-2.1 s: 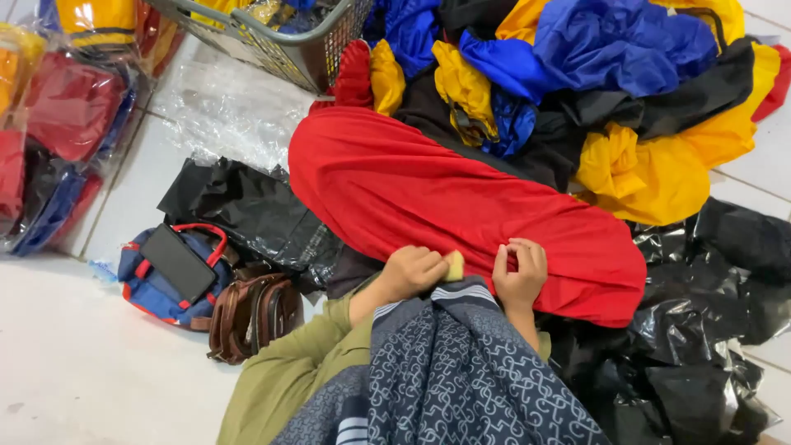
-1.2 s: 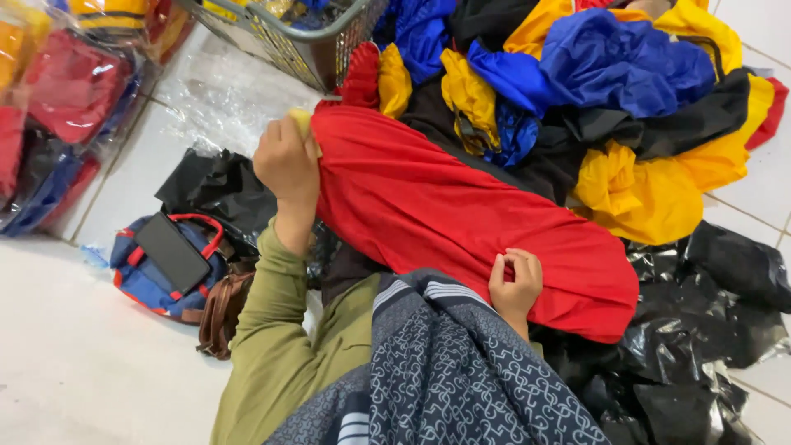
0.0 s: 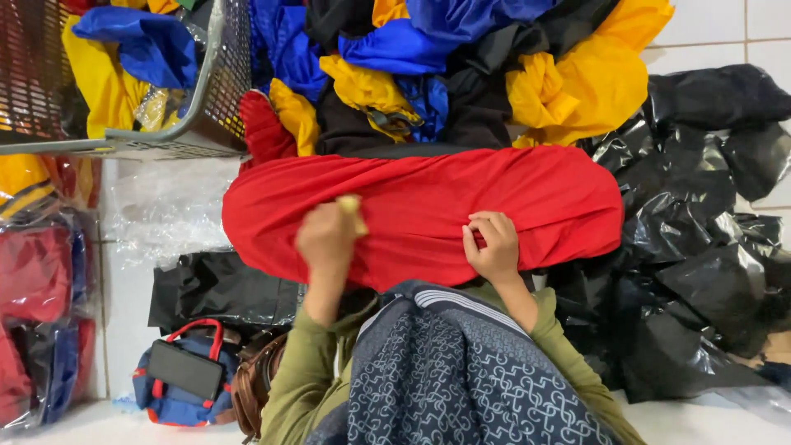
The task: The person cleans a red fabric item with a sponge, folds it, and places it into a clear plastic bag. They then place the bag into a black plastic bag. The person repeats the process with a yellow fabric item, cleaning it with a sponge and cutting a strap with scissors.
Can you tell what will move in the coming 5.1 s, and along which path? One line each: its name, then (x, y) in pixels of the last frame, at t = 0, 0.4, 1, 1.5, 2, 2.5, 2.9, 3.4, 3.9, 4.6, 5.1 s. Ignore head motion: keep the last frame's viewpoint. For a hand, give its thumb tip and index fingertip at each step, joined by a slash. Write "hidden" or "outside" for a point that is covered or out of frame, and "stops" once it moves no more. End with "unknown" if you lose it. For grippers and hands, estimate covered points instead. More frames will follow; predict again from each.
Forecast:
red fabric seat cover: (423, 213) (434, 209) (422, 215) (436, 218) (449, 206) (437, 211) (438, 217) (441, 215) (435, 209) (442, 213) (435, 212)
yellow sponge: (352, 214) (354, 235) (628, 202) (541, 189) (403, 204) (637, 203) (450, 205) (492, 175) (625, 174) (652, 235) (550, 229)
left hand: (341, 207)/(334, 222) (349, 228)/(336, 244) (382, 249)/(355, 194) (383, 260)/(349, 187) (421, 256)/(392, 187) (426, 257)/(393, 188) (423, 253)/(395, 189) (424, 254)/(394, 187) (424, 250)/(391, 186) (421, 236)/(395, 190) (442, 282)/(432, 220)
right hand: (466, 225)/(470, 232) (414, 250)/(428, 210) (623, 207)/(666, 188) (539, 189)/(537, 186) (405, 222)/(396, 200) (637, 210)/(659, 194) (450, 215)/(454, 199) (503, 185)/(516, 175) (614, 178)/(627, 180) (629, 237)/(645, 230) (552, 245)/(551, 236)

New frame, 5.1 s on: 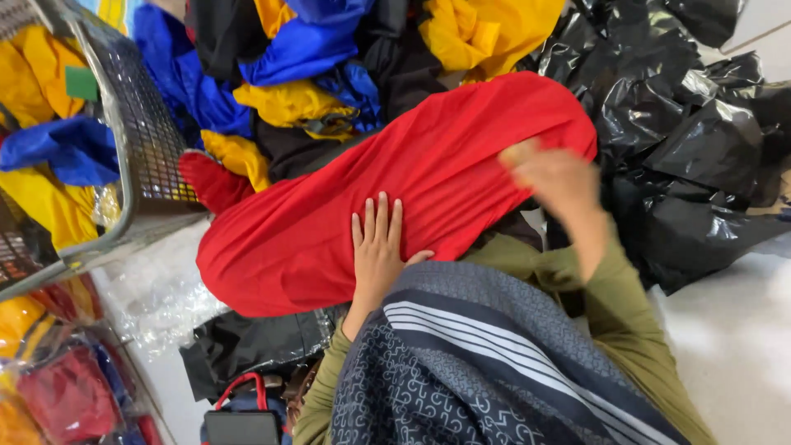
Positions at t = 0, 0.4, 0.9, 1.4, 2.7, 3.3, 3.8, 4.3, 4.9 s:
red fabric seat cover: (398, 192) (379, 205) (388, 199) (399, 199) (389, 200) (391, 197) (394, 203) (398, 201) (397, 193)
yellow sponge: (519, 159) (427, 197) (338, 235) (272, 262) hidden (242, 292) (265, 291) (291, 290) (295, 270)
left hand: (433, 255)/(397, 201) (433, 222)/(399, 177) (345, 231)/(323, 212) (250, 251)/(249, 248) (181, 233)/(184, 232) (231, 287)/(231, 287) (358, 279)/(355, 269) (286, 287)/(276, 285) (281, 265)/(260, 260)
right hand: (526, 174)/(523, 165) (434, 223)/(432, 214) (404, 206)/(405, 198) (425, 220)/(436, 216) (425, 223)/(450, 226) (427, 218)/(449, 221) (430, 218)/(447, 222) (427, 219)/(445, 222) (399, 238)/(394, 209)

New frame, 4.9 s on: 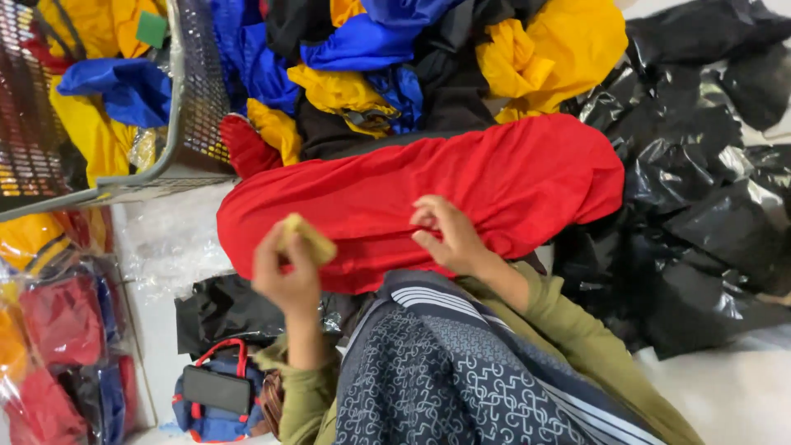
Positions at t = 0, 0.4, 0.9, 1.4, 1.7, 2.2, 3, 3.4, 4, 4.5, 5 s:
red fabric seat cover: (420, 192) (422, 201) (420, 203) (420, 200) (422, 204) (422, 209) (412, 205) (407, 201) (416, 201) (418, 202) (454, 186)
yellow sponge: (308, 240) (575, 159) (451, 161) (428, 235) (620, 163) (503, 171) (468, 195) (465, 193) (458, 193) (460, 201) (468, 191)
left hand: (297, 231)/(278, 222) (379, 222)/(354, 188) (411, 232)/(382, 167) (410, 224)/(377, 169) (409, 222)/(376, 171) (369, 224)/(338, 188) (196, 247)/(232, 236) (213, 217)/(219, 226) (214, 207)/(214, 219) (223, 193)/(217, 205) (289, 140)/(285, 155)
right hand: (411, 235)/(413, 206) (569, 175)/(572, 154) (451, 161)/(446, 149) (431, 243)/(427, 231) (618, 171)/(634, 150) (503, 175)/(505, 162) (463, 192)/(467, 176) (460, 190)/(463, 174) (457, 193)/(460, 177) (440, 219)/(447, 190) (455, 206)/(453, 194)

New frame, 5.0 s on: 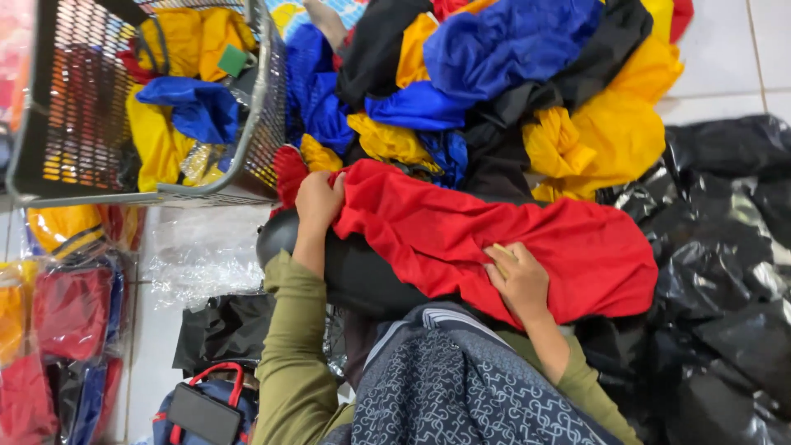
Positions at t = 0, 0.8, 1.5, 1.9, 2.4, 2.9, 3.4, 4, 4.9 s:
red fabric seat cover: (488, 245) (615, 279) (429, 232) (421, 222) (420, 222) (398, 226) (405, 69) (438, 194) (448, 218)
yellow sponge: (502, 252) (492, 250) (480, 248) (518, 253) (555, 257) (595, 261) (665, 229) (764, 182) (641, 281)
left hand: (343, 176)/(334, 188) (433, 311)/(469, 290) (281, 284)/(241, 258) (292, 278)/(275, 285) (262, 269)/(267, 262) (193, 244)/(205, 245) (105, 209)/(98, 176) (192, 201)/(190, 189) (296, 300)/(303, 295)

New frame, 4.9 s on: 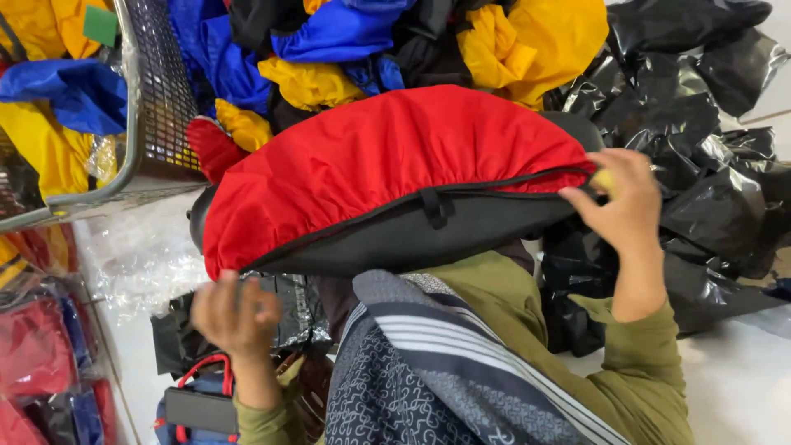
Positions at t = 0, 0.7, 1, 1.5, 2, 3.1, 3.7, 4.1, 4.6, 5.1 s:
red fabric seat cover: (395, 158) (418, 173) (417, 167) (429, 167) (413, 178) (389, 186) (389, 179) (383, 182) (393, 192) (390, 183)
yellow sponge: (603, 182) (598, 211) (611, 211) (574, 237) (655, 183) (592, 156) (409, 184) (439, 131) (376, 153) (313, 154)
left hand: (249, 286)/(255, 278) (333, 254)/(328, 247) (418, 249)/(416, 220) (467, 233)/(481, 207) (466, 239)/(475, 222) (467, 242)/(479, 218) (472, 240)/(479, 217) (435, 245)/(437, 226) (404, 250)/(409, 235) (407, 246)/(405, 229)
right hand: (567, 188)/(588, 157) (612, 198)/(595, 197) (593, 207)/(593, 198) (564, 242)/(573, 233) (645, 171)/(668, 155) (572, 157)/(601, 132) (411, 182)/(413, 154) (428, 130)/(431, 101) (381, 162)/(372, 146) (307, 160)/(302, 139)

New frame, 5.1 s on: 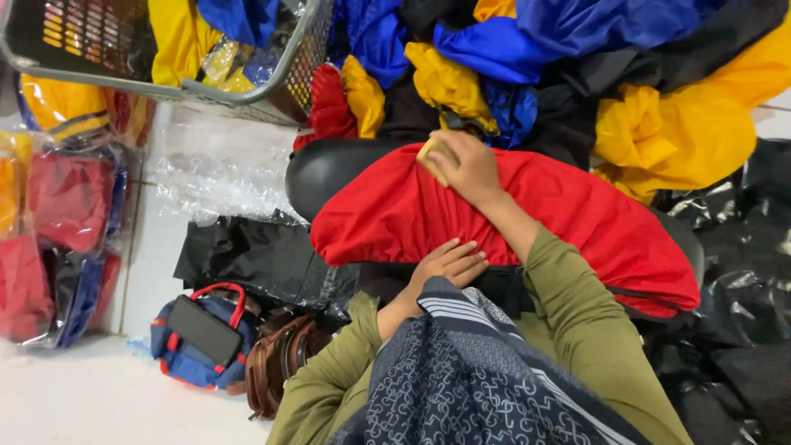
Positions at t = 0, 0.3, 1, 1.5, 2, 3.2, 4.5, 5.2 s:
red fabric seat cover: (494, 216) (496, 210) (540, 217) (568, 232) (551, 229) (542, 232) (492, 212) (498, 220)
yellow sponge: (435, 157) (392, 219) (438, 277) (462, 271) (487, 265) (640, 310) (591, 210) (581, 297)
left hand: (483, 280)/(489, 265) (426, 252)/(402, 239) (341, 259)/(303, 244) (443, 249)/(403, 235) (486, 283)/(494, 263) (505, 292)/(503, 272) (525, 283)/(529, 264) (527, 279)/(521, 276)
right hand: (428, 159)/(432, 139) (396, 222)/(397, 205) (437, 278)/(434, 266) (430, 268)/(425, 269) (481, 273)/(484, 245) (632, 303)/(654, 306) (577, 210)/(598, 206) (601, 305)/(578, 282)

